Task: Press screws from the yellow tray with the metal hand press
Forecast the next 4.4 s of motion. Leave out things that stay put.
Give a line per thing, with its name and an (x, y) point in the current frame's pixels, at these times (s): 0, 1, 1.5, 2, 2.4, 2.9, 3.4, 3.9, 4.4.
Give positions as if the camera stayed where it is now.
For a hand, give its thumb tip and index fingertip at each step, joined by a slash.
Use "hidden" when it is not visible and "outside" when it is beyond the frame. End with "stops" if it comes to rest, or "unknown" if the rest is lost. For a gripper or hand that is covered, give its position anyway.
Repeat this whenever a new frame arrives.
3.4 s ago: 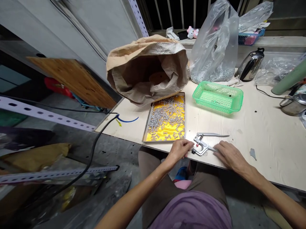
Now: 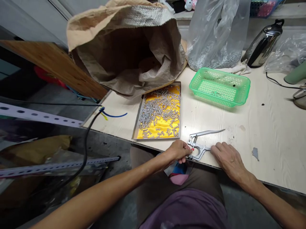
metal hand press: (201, 146) (202, 146) (203, 146) (203, 146) (202, 146) (203, 146) (203, 146) (207, 145) (211, 144)
right hand: (220, 149)/(214, 153) (216, 135)/(210, 131) unknown

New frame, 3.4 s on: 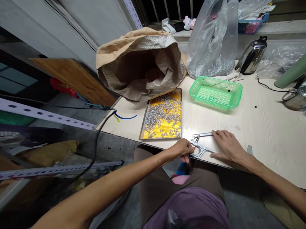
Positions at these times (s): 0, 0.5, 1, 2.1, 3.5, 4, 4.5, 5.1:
metal hand press: (202, 146) (206, 144) (209, 143) (194, 139) hidden (191, 136) stops
small silver screw: hidden hidden hidden hidden hidden (171, 120) (168, 118) (173, 132)
left hand: (193, 152)/(193, 153) (201, 148)/(203, 138) (205, 146)/(207, 138) (215, 161)/(214, 149) (175, 124)/(173, 125) (172, 120)/(173, 121) (168, 119)/(170, 120) (175, 129)/(173, 131)
right hand: (210, 153)/(210, 131) (210, 147)/(209, 135) (210, 147)/(210, 135) (210, 126)/(208, 126) unknown

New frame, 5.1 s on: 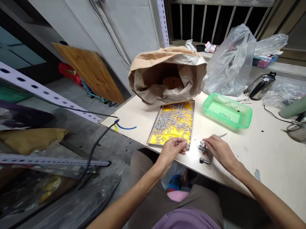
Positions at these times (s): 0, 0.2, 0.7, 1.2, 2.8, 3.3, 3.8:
metal hand press: (207, 151) (210, 150) (209, 154) (209, 156) (216, 156) (212, 154) (209, 151)
small silver screw: (186, 142) (198, 150) (201, 155) (199, 158) hidden hidden hidden
left hand: (190, 141)/(186, 142) (202, 152)/(198, 151) (199, 156)/(199, 158) (198, 158)/(199, 162) (211, 162)/(214, 145) (210, 156)/(209, 152) (212, 157)/(215, 150)
right hand: (205, 142)/(201, 143) (221, 158)/(216, 153) (220, 161)/(217, 164) (221, 163)/(216, 165) (219, 157)/(216, 146) unknown

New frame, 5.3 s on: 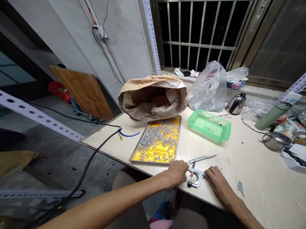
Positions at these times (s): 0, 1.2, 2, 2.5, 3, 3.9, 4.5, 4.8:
metal hand press: (198, 171) (199, 167) (193, 167) (193, 167) (194, 167) (197, 167) (194, 168) (194, 168)
small silver screw: hidden hidden (162, 142) (160, 141) (168, 149) (185, 165) (188, 170) (187, 171)
left hand: (184, 170)/(187, 169) (169, 152)/(167, 152) (163, 144)/(165, 146) (162, 138)/(159, 142) (156, 137)/(153, 141) (184, 165)/(184, 168) (188, 169)/(187, 175) (187, 171)/(185, 177)
right hand: (206, 174)/(204, 178) (206, 172)/(205, 174) (159, 139)/(165, 144) (157, 136)/(160, 143) (152, 109)/(152, 103) (205, 171)/(205, 173) (203, 173)/(202, 175) (204, 174)/(202, 176)

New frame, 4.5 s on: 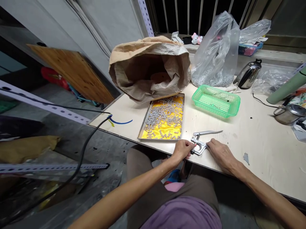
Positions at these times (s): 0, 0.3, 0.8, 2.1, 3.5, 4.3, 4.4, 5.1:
left hand: (195, 144)/(194, 149) (194, 146)/(192, 151) (193, 150)/(191, 153) (194, 151)/(191, 155) (199, 140)/(198, 132) (193, 153)/(193, 153) (195, 153)/(194, 156) (193, 147)/(192, 150)
right hand: (209, 147)/(208, 149) (211, 148)/(208, 150) (210, 148)/(206, 150) (207, 150)/(206, 134) (207, 149)/(207, 136) (210, 147)/(210, 151) (211, 147)/(210, 151) unknown

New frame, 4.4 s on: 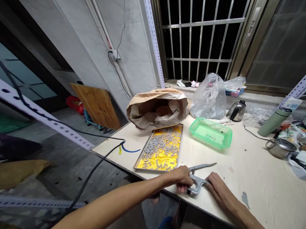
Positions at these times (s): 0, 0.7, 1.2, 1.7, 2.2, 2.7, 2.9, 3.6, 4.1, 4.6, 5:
metal hand press: (198, 179) (199, 176) (200, 174) (199, 177) (197, 175) (192, 178) (191, 179) (192, 180) (192, 180) (193, 183) (192, 183)
small silver screw: hidden hidden hidden hidden hidden (183, 180) (185, 180) (184, 183) (184, 184) (185, 187) (185, 188)
left hand: (189, 189)/(188, 192) (187, 181)/(186, 185) (200, 126)/(199, 124) (162, 148)/(161, 150) (158, 150)/(160, 154) (181, 179)/(182, 182) (183, 180)/(183, 184) (181, 186)/(182, 188) (181, 187)/(182, 188) (181, 190)/(182, 192) (181, 191)/(182, 194)

